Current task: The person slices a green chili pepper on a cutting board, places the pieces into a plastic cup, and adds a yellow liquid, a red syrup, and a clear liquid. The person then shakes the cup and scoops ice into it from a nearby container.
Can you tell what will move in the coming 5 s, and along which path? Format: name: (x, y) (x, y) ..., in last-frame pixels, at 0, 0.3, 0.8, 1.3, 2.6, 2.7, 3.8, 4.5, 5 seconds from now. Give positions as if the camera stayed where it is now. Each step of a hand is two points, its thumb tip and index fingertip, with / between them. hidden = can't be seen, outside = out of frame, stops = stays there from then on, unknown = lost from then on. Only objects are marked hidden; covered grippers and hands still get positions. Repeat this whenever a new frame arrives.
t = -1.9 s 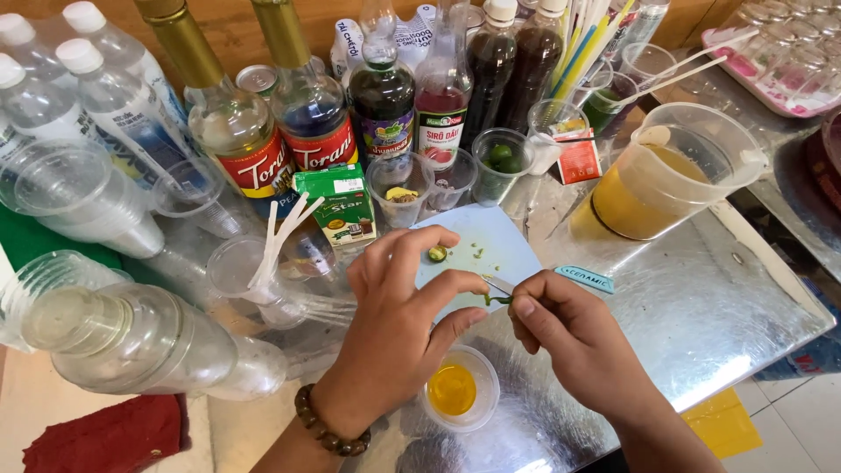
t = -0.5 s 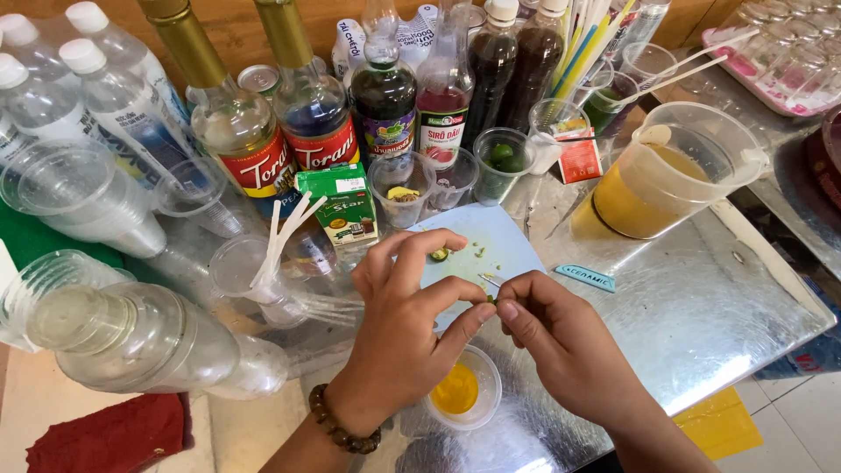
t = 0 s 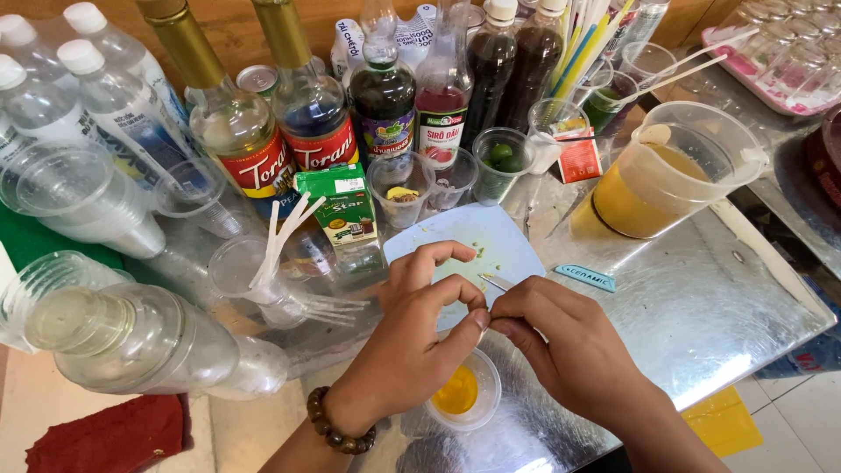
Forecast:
small green peel piece: (494, 315) (497, 324) (461, 389) (444, 380) (497, 254) (473, 275) (349, 379) stops
clear plastic cup for yellow liquid: (461, 389) (461, 389) (461, 389) (461, 389) (533, 262) (514, 275) (346, 383) stops
clear cocktail shaker body: (184, 349) (184, 349) (184, 349) (184, 349) (184, 349) (184, 349) (177, 358) (220, 442) outside
clear shaker strainer lid: (118, 335) (118, 335) (118, 335) (118, 335) (118, 335) (118, 335) (130, 343) (172, 439) outside
small clear shaker cap: (71, 318) (71, 318) (71, 318) (71, 318) (71, 318) (71, 318) (102, 307) outside (435, 305)
left hand: (478, 317)/(479, 324) (477, 319)/(469, 327) (465, 300)/(454, 292) (458, 293)/(456, 285) (391, 313)/(378, 327) (360, 372)/(351, 382) (212, 347)/(43, 367) (280, 470)/(202, 409) outside/(159, 429)
right hand: (497, 322)/(495, 319) (503, 326)/(499, 318) (485, 387)/(474, 381) (563, 326)/(564, 302) (497, 298)/(595, 171) (492, 317)/(561, 181) (365, 354)/(325, 283) outside (399, 319)/(398, 271)

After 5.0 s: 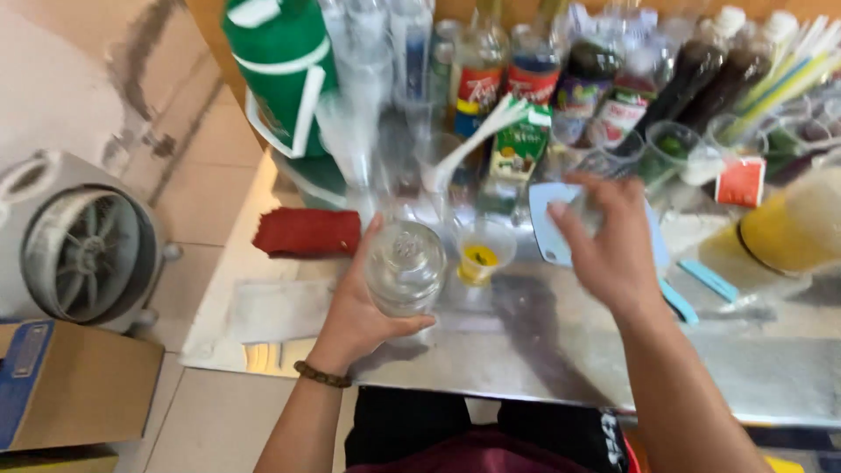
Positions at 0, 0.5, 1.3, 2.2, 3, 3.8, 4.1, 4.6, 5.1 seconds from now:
small green peel piece: (481, 258) (481, 258) (481, 258) (469, 251) hidden (505, 353) (505, 353) hidden hidden
clear plastic cup for yellow liquid: (484, 254) (484, 254) (484, 254) (473, 242) (498, 288) (490, 262) (477, 265) (505, 307) (514, 314)
clear cocktail shaker body: (405, 285) (473, 359) (519, 313) (525, 311) stops
clear shaker strainer lid: (405, 260) (476, 335) (665, 230) (644, 287) (648, 287) (648, 297) (650, 292) (646, 298) (648, 301)
small clear shaker cap: (582, 214) (567, 309) stops
left hand: (433, 327)/(376, 213) (506, 387)/(439, 297) (538, 384)/(469, 257) (499, 267)/(449, 200) (467, 288)/(520, 241) (487, 304)/(527, 210) (482, 302)/(462, 213) (489, 338)/(526, 280) (518, 368)/(532, 297)
right hand: (554, 211)/(567, 177) (449, 423)/(499, 273) (649, 259)/(721, 183) (659, 287)/(676, 271) (651, 292)/(678, 272) (629, 310)/(678, 269) (643, 310)/(681, 267) (655, 312)/(674, 272) (655, 313)/(676, 277)

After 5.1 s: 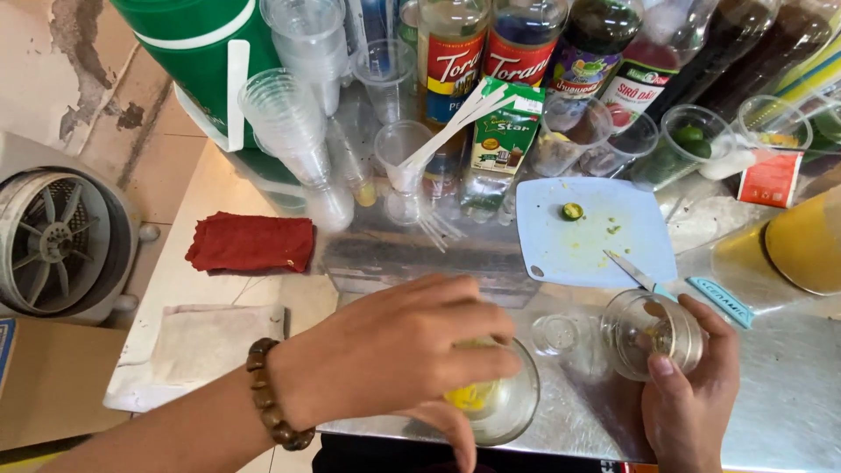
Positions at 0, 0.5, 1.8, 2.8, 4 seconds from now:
clear plastic cup for yellow liquid: (476, 385) (465, 382) (437, 353) (423, 231) (448, 193)
clear shaker strainer lid: (652, 336) (633, 316) (681, 338) stops
plastic pitcher of yellow liquid: (808, 236) (808, 236) (808, 236) outside (645, 147)
left hand: (473, 472)/(500, 367) (499, 438)/(479, 298) (447, 340)/(423, 253) (373, 207)/(399, 199) (398, 174)/(427, 161)
right hand: (659, 355)/(688, 303) (627, 341)/(669, 292) outside outside outside

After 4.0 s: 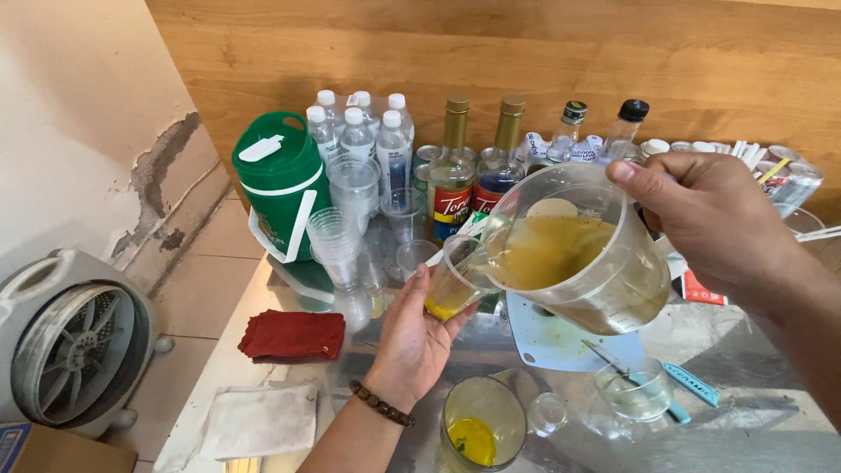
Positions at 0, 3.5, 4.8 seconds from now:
clear plastic cup for yellow liquid: (456, 279) (420, 333) (464, 316)
plastic pitcher of yellow liquid: (576, 250) (766, 345) (766, 345)
red syrup bottle: (615, 151) (615, 151) (598, 181)
left hand: (423, 269)/(440, 262) (392, 322)/(414, 315) (423, 284)/(428, 284)
right hand: (614, 164)/(658, 218) (741, 390)/(728, 380) (624, 82)/(641, 102)

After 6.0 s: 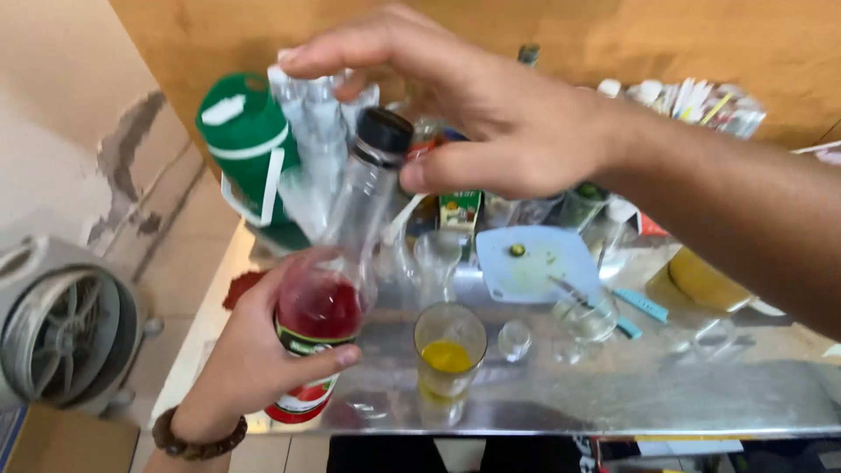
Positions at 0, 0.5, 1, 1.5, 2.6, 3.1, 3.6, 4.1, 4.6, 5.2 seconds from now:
red syrup bottle: (322, 313) (322, 380) (293, 388) (292, 384) (285, 379) (283, 377) (280, 373) (281, 369) stops
black bottle cap: (384, 131) (496, 248) (459, 315) (453, 324) stops
left hand: (363, 352)/(338, 249) (332, 422)/(314, 321) (316, 376)/(303, 325) (306, 367)/(306, 322) (293, 393)/(312, 313) (295, 390)/(310, 311) (307, 397)/(308, 312) (313, 390)/(308, 307) stops
right hand: (390, 166)/(301, 77) (492, 245)/(472, 262) (462, 331)/(458, 303) (449, 345)/(462, 314) (451, 344)/(466, 325) (450, 343)/(467, 330) stops

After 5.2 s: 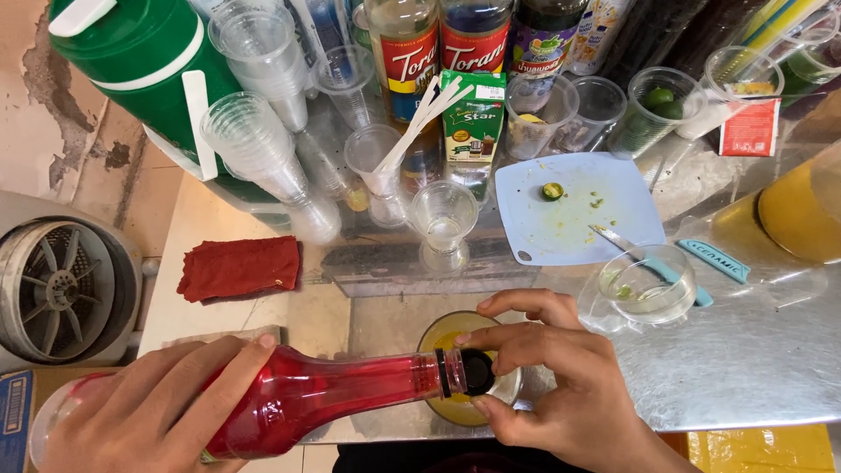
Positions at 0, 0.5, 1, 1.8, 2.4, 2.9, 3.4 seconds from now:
red syrup bottle: (250, 401) (250, 401) (250, 400) (288, 409) (275, 417) (314, 402) (354, 378)
black bottle cap: (476, 372) (475, 373) (476, 372) (496, 345) (512, 339) (524, 337) (475, 340)
left hand: (291, 447)/(267, 335) (293, 448)/(267, 333) (301, 452)/(267, 331) (323, 443)/(267, 347) (316, 438)/(255, 352) (345, 445)/(297, 347) (382, 435)/(327, 317)
right hand: (471, 398)/(495, 376) (472, 397)/(494, 376) (472, 397)/(496, 375) (503, 378)/(511, 353) (516, 376)/(541, 339) (532, 382)/(560, 321) (491, 373)/(477, 318)

